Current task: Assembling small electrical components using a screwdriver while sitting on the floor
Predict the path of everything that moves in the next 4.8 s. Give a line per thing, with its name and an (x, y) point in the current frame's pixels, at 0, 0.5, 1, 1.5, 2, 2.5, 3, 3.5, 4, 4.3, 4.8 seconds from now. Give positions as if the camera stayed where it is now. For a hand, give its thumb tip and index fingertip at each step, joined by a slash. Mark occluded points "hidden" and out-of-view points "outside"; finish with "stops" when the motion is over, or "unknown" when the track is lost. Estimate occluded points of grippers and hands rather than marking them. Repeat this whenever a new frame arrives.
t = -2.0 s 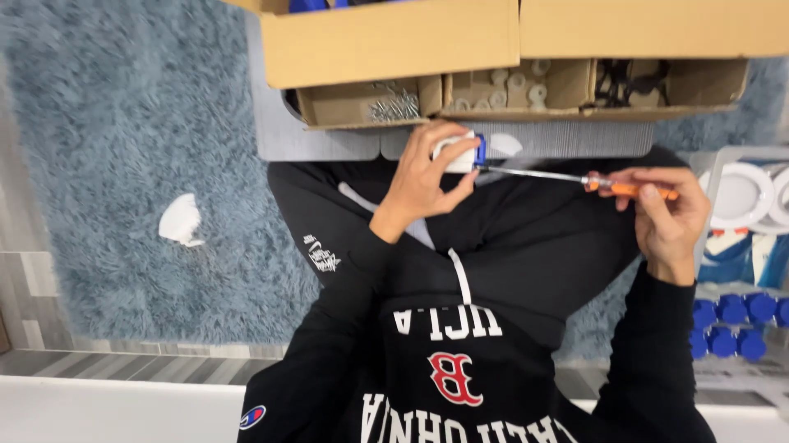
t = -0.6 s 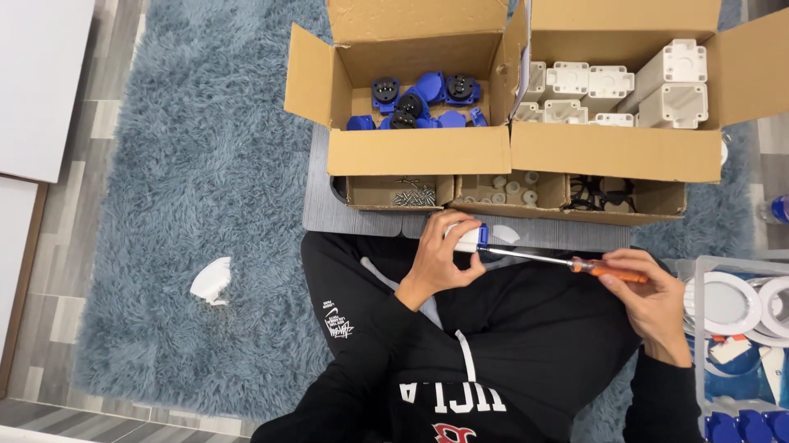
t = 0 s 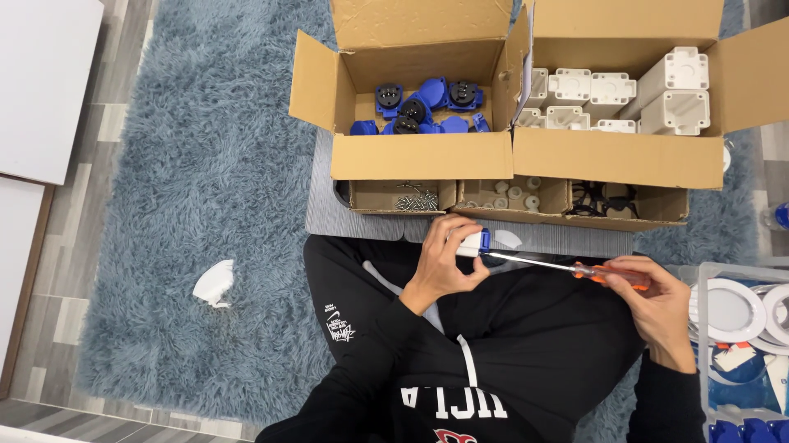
left hand: (477, 254)/(478, 227) (477, 254)/(477, 229) (478, 254)/(478, 228) (478, 254)/(477, 229) (477, 253)/(477, 229) (478, 254)/(477, 229) (479, 254)/(477, 228) (479, 254)/(478, 228) (482, 254)/(477, 228) (483, 254)/(479, 228) (489, 251)/(494, 241)

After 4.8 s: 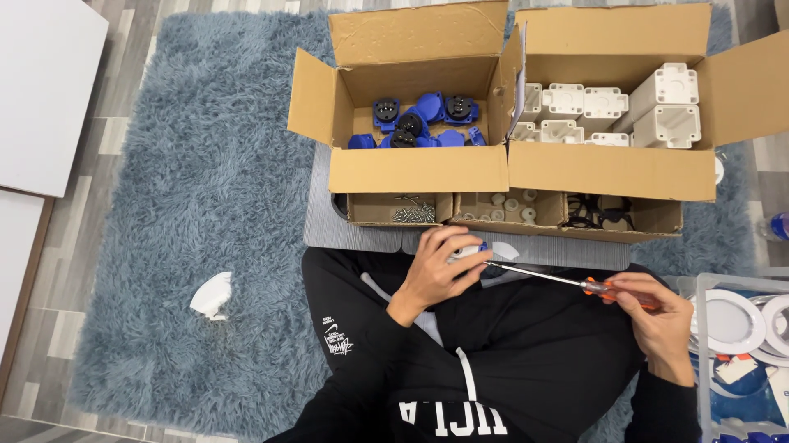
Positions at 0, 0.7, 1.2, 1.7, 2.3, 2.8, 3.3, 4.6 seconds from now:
left hand: (485, 263)/(490, 253) (478, 259)/(479, 253) (428, 215)/(420, 221) (489, 277)/(480, 245) (477, 274)/(481, 245) (477, 271)/(478, 257) (491, 277)/(484, 251) (480, 269)/(484, 253)
right hand: (617, 293)/(615, 286) (623, 292)/(622, 284) (625, 294)/(625, 286) (623, 300)/(627, 283) (639, 297)/(629, 288) (629, 295)/(619, 290) (626, 292)/(618, 288) (626, 279)/(618, 282)

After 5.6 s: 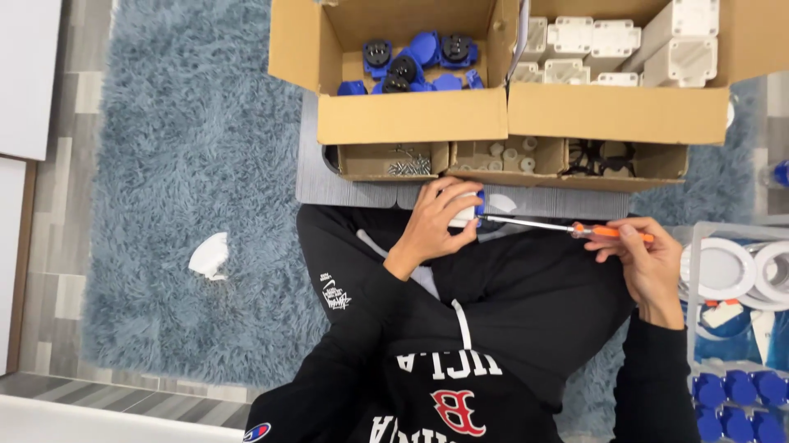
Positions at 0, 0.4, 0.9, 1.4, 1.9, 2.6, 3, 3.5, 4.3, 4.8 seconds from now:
right hand: (621, 226)/(611, 228) (616, 221)/(596, 239) (604, 241)/(599, 227) (607, 229)/(589, 238) (596, 244)/(593, 225) (602, 230)/(590, 229) (599, 245)/(602, 234) (600, 238)/(604, 229) (606, 230)/(594, 225) (600, 243)/(603, 227)

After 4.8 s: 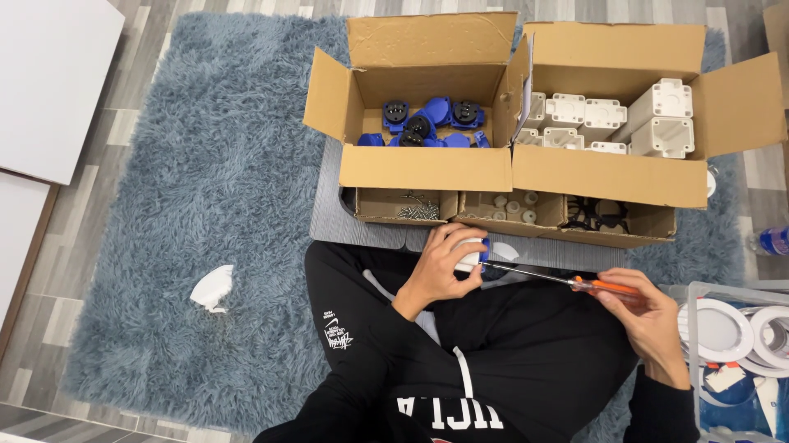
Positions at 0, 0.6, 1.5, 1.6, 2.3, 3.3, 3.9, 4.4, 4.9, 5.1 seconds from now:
orange-handled screwdriver: (571, 282) (572, 282) (571, 283) (571, 282) (580, 285) (588, 293) (590, 287) (594, 282) (585, 289) (589, 288)
left hand: (478, 267)/(483, 251) (478, 267)/(484, 252) (479, 267)/(485, 253) (479, 266)/(484, 254) (492, 263)/(497, 247) (438, 214)/(443, 208) (495, 276)/(488, 241) (484, 275)/(486, 237) (484, 262)/(491, 259) (494, 273)/(494, 259)
right hand: (601, 297)/(603, 282) (606, 295)/(607, 283) (605, 276)/(595, 280) (604, 283)/(600, 281) (617, 287)/(611, 283) (631, 296)/(620, 293) (623, 306)/(622, 289) (639, 300)/(635, 290) stops

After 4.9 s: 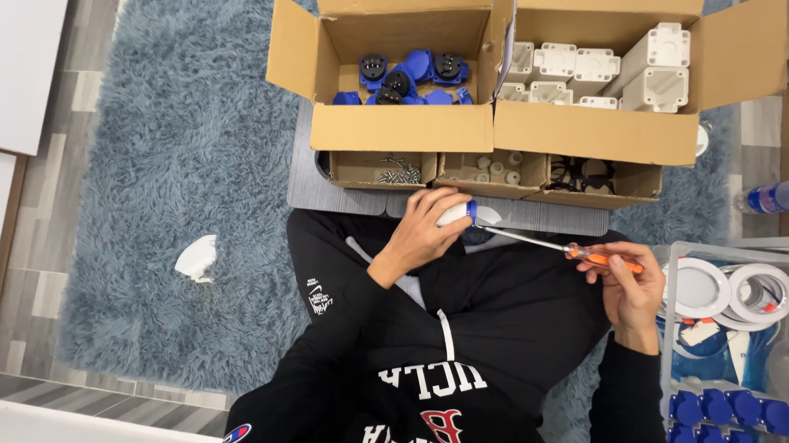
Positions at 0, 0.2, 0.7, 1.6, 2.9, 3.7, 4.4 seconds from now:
white socket box with blue cap: (456, 215) (458, 215) (456, 213) (455, 212) (447, 202) stops
right hand: (611, 258)/(608, 251) (614, 258)/(614, 252) (613, 259)/(614, 256) (586, 261)/(586, 249) (584, 259)/(585, 249) (594, 237)/(568, 253) (588, 240)/(573, 249)

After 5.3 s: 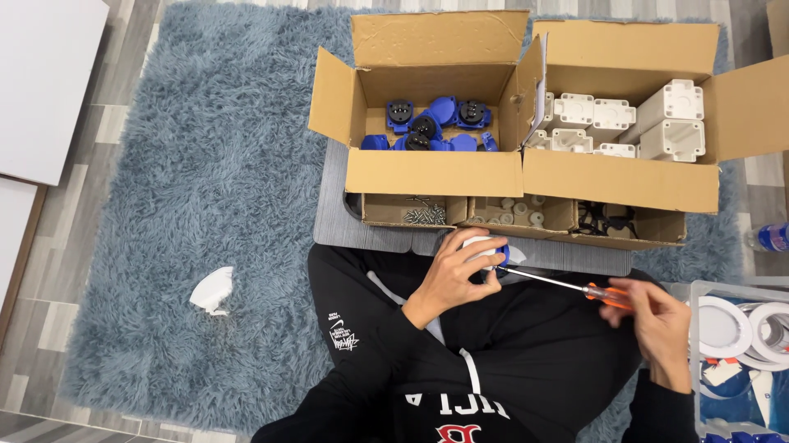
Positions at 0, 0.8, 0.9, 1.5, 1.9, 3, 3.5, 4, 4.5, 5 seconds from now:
left hand: (490, 266)/(501, 259) (491, 266)/(502, 257) (492, 265)/(502, 257) (492, 266)/(502, 258) (492, 265)/(502, 259) (499, 267)/(503, 258) (503, 270)/(509, 261) (505, 268)/(511, 262) (445, 225)/(445, 217) (436, 212)/(429, 212)
right hand: (631, 282)/(611, 283) (613, 302)/(618, 282) (622, 283)/(606, 281) (618, 288)/(606, 287) (612, 303)/(614, 284) (620, 305)/(616, 296) (618, 305)/(616, 298) (623, 306)/(622, 298) stops

